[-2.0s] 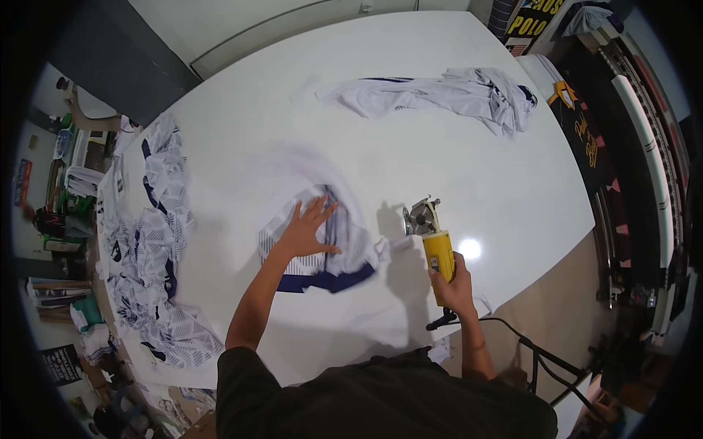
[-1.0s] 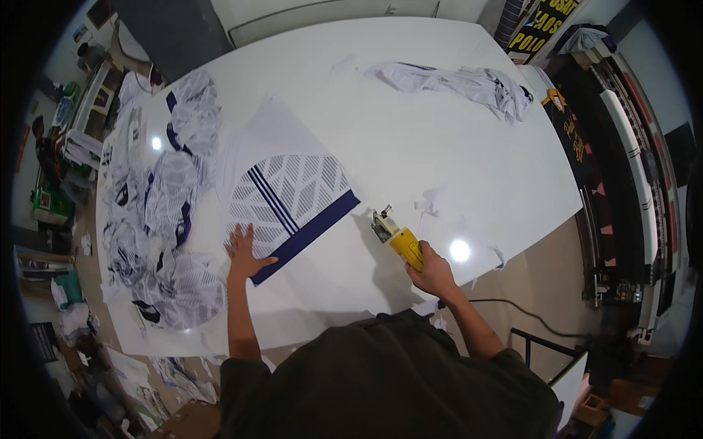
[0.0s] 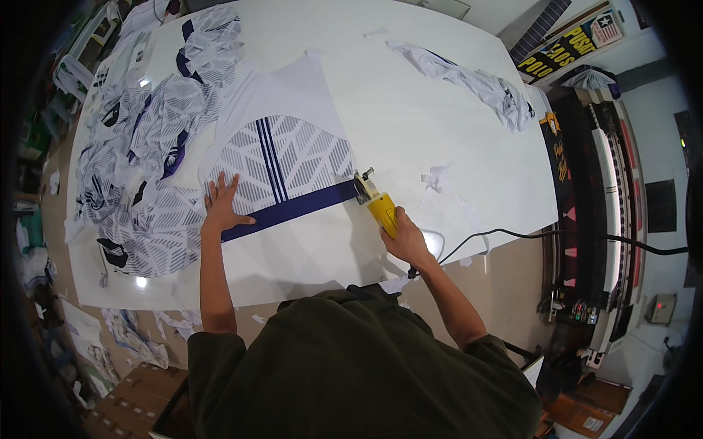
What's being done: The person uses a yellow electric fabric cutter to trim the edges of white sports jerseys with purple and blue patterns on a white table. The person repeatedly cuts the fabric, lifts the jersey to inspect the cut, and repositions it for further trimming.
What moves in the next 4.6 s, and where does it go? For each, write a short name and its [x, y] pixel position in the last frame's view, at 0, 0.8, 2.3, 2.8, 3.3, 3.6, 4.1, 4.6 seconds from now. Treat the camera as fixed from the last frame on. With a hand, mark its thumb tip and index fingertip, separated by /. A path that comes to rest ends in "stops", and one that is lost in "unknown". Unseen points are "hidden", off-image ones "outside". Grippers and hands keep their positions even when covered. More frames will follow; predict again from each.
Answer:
yellow electric fabric cutter: [382, 210] [370, 171] [401, 243] [379, 240] [376, 229] [383, 206] [394, 169] [394, 141]
patterned sleeve panel with navy cuff: [283, 171] hidden hidden [319, 150] stops
plain white fabric offcut: [283, 92] [283, 92] hidden [401, 109] stops
right hand: [384, 230]/[397, 216] [369, 192]/[386, 181] [400, 265]/[417, 250] [373, 260]/[390, 255] [366, 248]/[384, 245] [370, 224]/[390, 223] [387, 190]/[405, 185] [394, 162]/[408, 151]

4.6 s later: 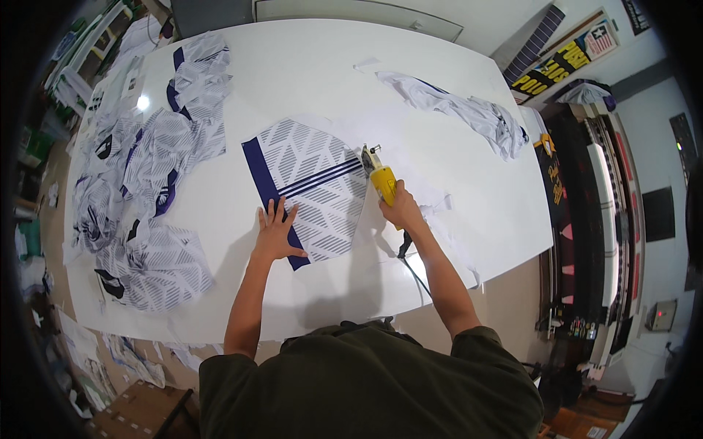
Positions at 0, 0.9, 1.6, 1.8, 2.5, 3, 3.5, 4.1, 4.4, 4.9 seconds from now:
yellow electric fabric cutter: [382, 181] [359, 139] [333, 125] [325, 122] [330, 132] [370, 216] [353, 206] [327, 176] [323, 173] [335, 175]
patterned sleeve panel with navy cuff: [308, 188] [311, 185] [310, 184] [309, 183] [259, 222] [265, 240] stops
left hand: [307, 258]/[295, 206] [305, 259]/[288, 208] [307, 258]/[291, 208] [307, 258]/[291, 209] [227, 243]/[209, 218] [288, 280]/[260, 234] [288, 280]/[261, 234] [291, 278]/[263, 233] [294, 277]/[265, 233] [295, 277]/[278, 248]
right hand: [382, 202]/[397, 190] [375, 157]/[376, 138] [349, 140]/[349, 120] [340, 136]/[339, 116] [339, 150]/[347, 132] [384, 236]/[388, 215] [364, 226]/[371, 208] [335, 196]/[345, 178] [328, 194]/[341, 176] [332, 195]/[350, 183]

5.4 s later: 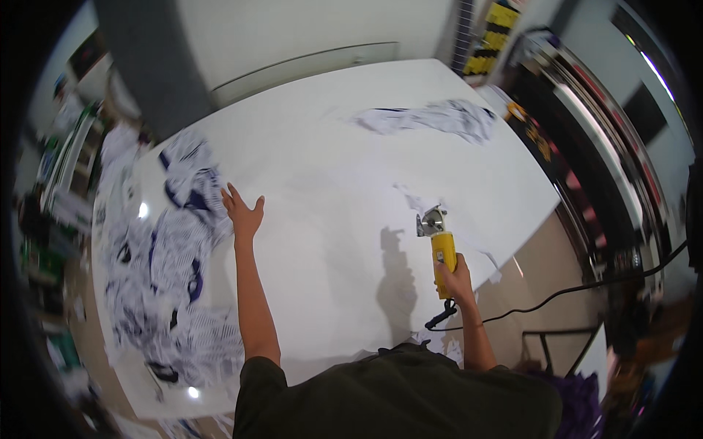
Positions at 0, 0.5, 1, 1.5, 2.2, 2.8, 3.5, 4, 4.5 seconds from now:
yellow electric fabric cutter: [443, 250] [508, 223] [510, 211] [509, 204] stops
large printed jersey fabric sheet: [434, 117] [434, 117] [434, 117] [414, 163] [377, 240] [363, 291] [343, 201] [386, 92] [359, 152]
plain white fabric offcut: [379, 181] [425, 215] [462, 280] stops
left hand: [262, 199]/[230, 184] [442, 241]/[443, 226] [402, 138]/[397, 121] [343, 284]/[340, 278] [313, 258]/[304, 255] [277, 367]/[247, 350] [147, 196]/[127, 185] [118, 236]/[113, 205] [251, 290]/[246, 284]
right hand: [438, 264]/[445, 260] [501, 232]/[504, 236] [508, 215]/[508, 222] [489, 165]/[497, 161] [475, 210]/[480, 200] [410, 230]/[406, 211] [472, 65]/[474, 65] [557, 83]/[552, 77] [503, 149]/[500, 141]

